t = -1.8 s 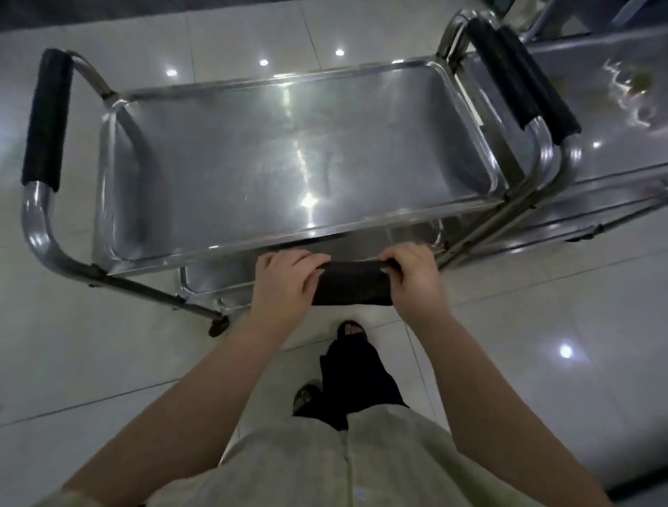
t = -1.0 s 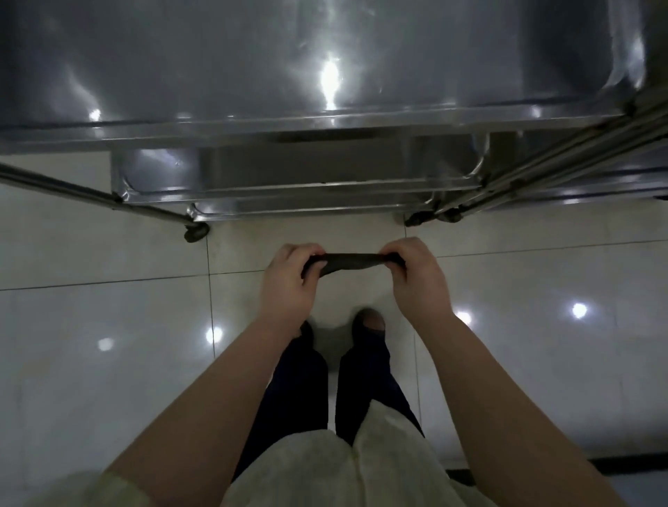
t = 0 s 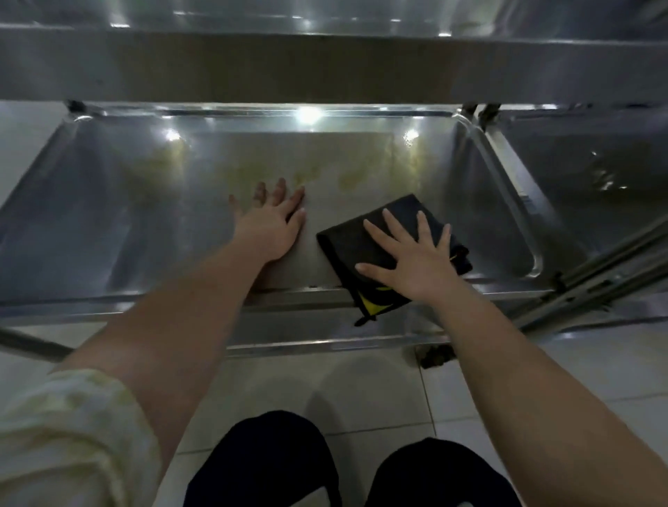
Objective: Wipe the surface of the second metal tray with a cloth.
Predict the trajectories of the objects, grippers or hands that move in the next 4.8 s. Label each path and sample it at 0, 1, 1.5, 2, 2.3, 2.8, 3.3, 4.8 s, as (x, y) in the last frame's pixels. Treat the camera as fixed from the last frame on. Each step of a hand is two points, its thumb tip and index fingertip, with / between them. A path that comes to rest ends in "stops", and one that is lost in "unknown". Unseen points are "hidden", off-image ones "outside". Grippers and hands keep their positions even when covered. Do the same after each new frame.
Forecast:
black and yellow cloth: (389, 254) (464, 256) (396, 251) (361, 250) (435, 251) (376, 195) (379, 231) (414, 224)
left hand: (302, 210)/(301, 186) (299, 207)/(302, 184) (299, 208)/(300, 185) (299, 208)/(302, 185) (299, 207)/(298, 185) (299, 209)/(299, 184) (300, 205)/(301, 180) (349, 193)/(344, 167)
right hand: (358, 266)/(366, 221) (432, 266)/(449, 221) (363, 275)/(377, 218) (311, 263)/(339, 214) (392, 250)/(418, 215) (331, 193)/(349, 164) (336, 228)/(354, 194) (377, 222)/(385, 189)

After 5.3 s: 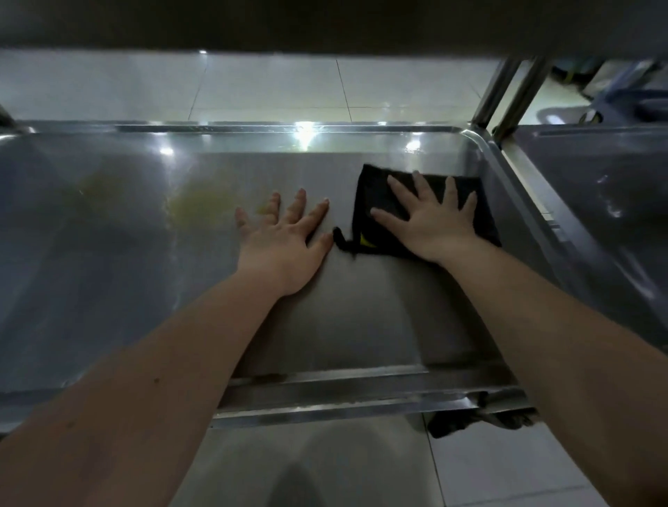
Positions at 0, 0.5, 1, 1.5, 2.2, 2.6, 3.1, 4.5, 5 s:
black and yellow cloth: (423, 212) (443, 190) (456, 283) (471, 198) (420, 317) (525, 314) (526, 311) (254, 312) (250, 280)
left hand: (331, 228)/(326, 194) (335, 232)/(328, 195) (336, 229)/(327, 193) (334, 231)/(327, 196) (329, 231)/(322, 196) (336, 234)/(328, 200) (197, 257)/(193, 222) (165, 245)/(174, 215) (285, 275)/(272, 225)
right hand: (374, 211)/(393, 178) (399, 185)/(418, 158) (410, 284)/(415, 232) (426, 192)/(442, 166) (369, 321)/(385, 263) (474, 315)/(487, 264) (474, 317)/(482, 264) (185, 323)/(226, 259) (318, 221)/(326, 202)

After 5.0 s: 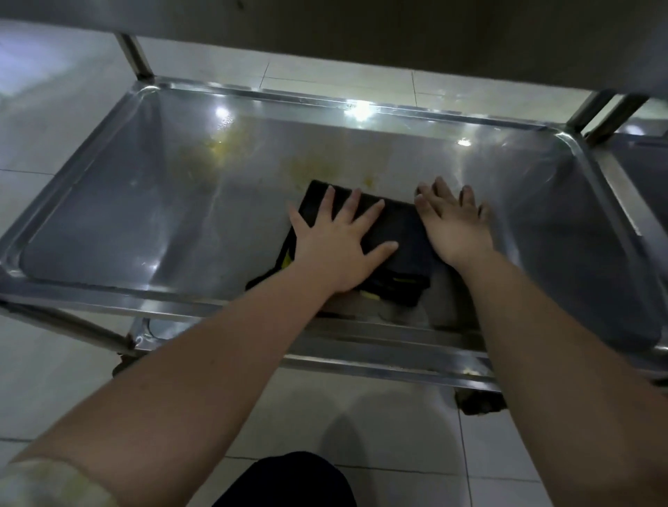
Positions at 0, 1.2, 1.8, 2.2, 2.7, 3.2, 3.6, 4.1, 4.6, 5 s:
black and yellow cloth: (358, 240) (335, 176) (291, 246) (275, 256) (245, 192) (224, 226) (224, 188) (203, 262) (215, 152) (179, 248)
left hand: (393, 239)/(381, 196) (389, 175)/(370, 140) (344, 259)/(340, 206) (332, 270)/(323, 215) (297, 200)/(279, 161) (275, 237)/(259, 186) (273, 196)/(255, 157) (252, 272)/(244, 213) (261, 154)/(242, 119) (223, 257)/(222, 200)
right hand: (419, 199)/(422, 183) (410, 203)/(416, 177) (410, 202)/(417, 177) (335, 190)/(335, 166) (327, 203)/(332, 174) (326, 213)/(334, 180) (325, 212)/(334, 180) (284, 193)/(291, 163) stops

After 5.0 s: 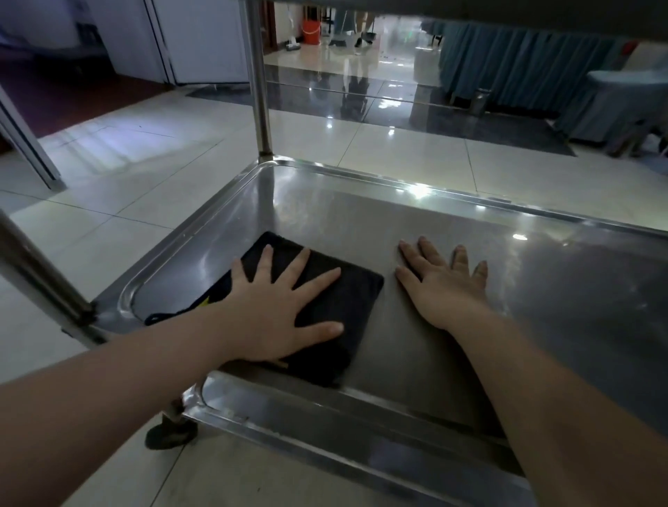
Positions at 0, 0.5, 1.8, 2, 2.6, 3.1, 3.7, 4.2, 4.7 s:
black and yellow cloth: (292, 307) (334, 226) (239, 305) (233, 316) (242, 257) (277, 215) (208, 304) (365, 344) (474, 370)
left hand: (341, 325)/(339, 264) (384, 233)/(362, 199) (289, 324)/(276, 261) (285, 338)/(265, 272) (285, 270)/(276, 223) (317, 225)/(303, 190) (249, 334)/(247, 263) (440, 381)/(404, 295) (456, 296)/(430, 251)
right hand: (399, 264)/(404, 237) (396, 265)/(401, 239) (333, 260)/(338, 231) (333, 261)/(340, 235) (328, 268)/(337, 240) (330, 263)/(339, 233) (334, 274)/(343, 243) (505, 313)/(509, 284) (502, 292)/(514, 250)

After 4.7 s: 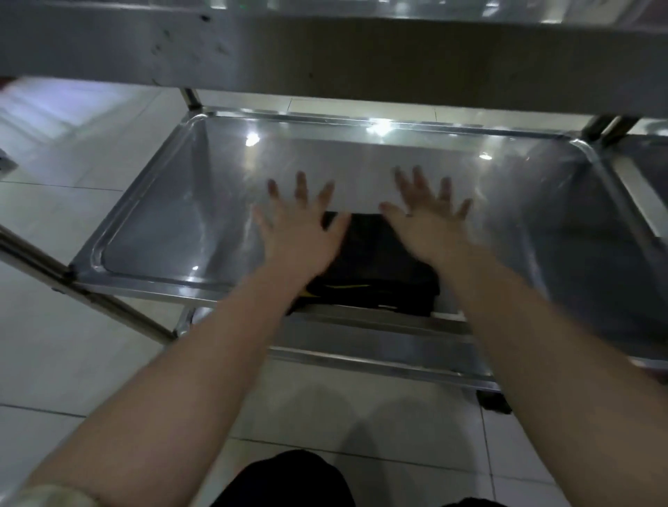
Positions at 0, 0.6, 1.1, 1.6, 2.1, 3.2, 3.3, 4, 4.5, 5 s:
black and yellow cloth: (367, 262) (514, 260) (431, 268) (418, 273) (528, 287) (469, 285) (477, 286) (543, 447) (472, 357) (460, 358)
left hand: (345, 211)/(328, 178) (315, 224)/(312, 198) (314, 224)/(312, 197) (313, 226)/(311, 200) (394, 232)/(391, 205) (447, 244)/(448, 229) (449, 239)/(453, 228) (514, 409)/(516, 399) (450, 332)/(455, 314) (414, 323)/(418, 303)
right hand: (382, 202)/(396, 167) (468, 245)/(481, 214) (381, 270)/(396, 222) (364, 272)/(379, 227) (482, 277)/(495, 238) (506, 256)/(510, 246) (524, 255)/(524, 246) (606, 421)/(588, 411) (492, 337)/(496, 319) (433, 353)/(448, 324)

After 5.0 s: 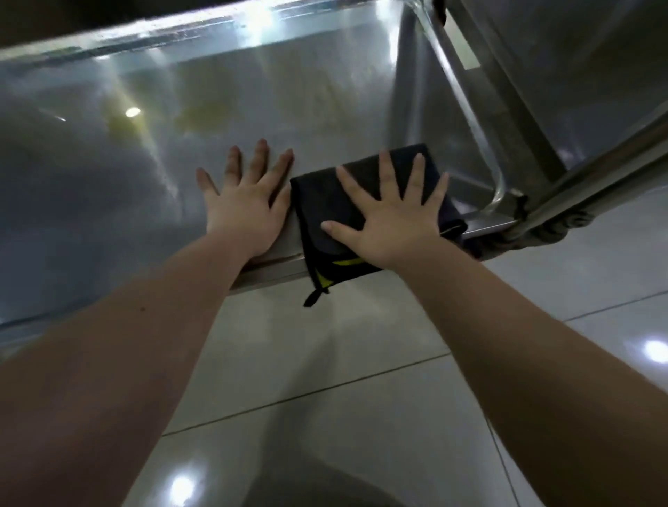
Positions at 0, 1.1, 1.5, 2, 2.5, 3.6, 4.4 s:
black and yellow cloth: (374, 212) (349, 186) (337, 114) (367, 172) (372, 156) (428, 203) (419, 176)
left hand: (288, 185)/(288, 149) (279, 183)/(277, 146) (278, 182)/(256, 140) stops
right hand: (326, 220)/(342, 164) (303, 186)/(306, 141) (290, 121)/(298, 83) (322, 175)/(325, 131) (328, 165)/(334, 122) (387, 217)/(386, 170) (376, 186)/(379, 139)

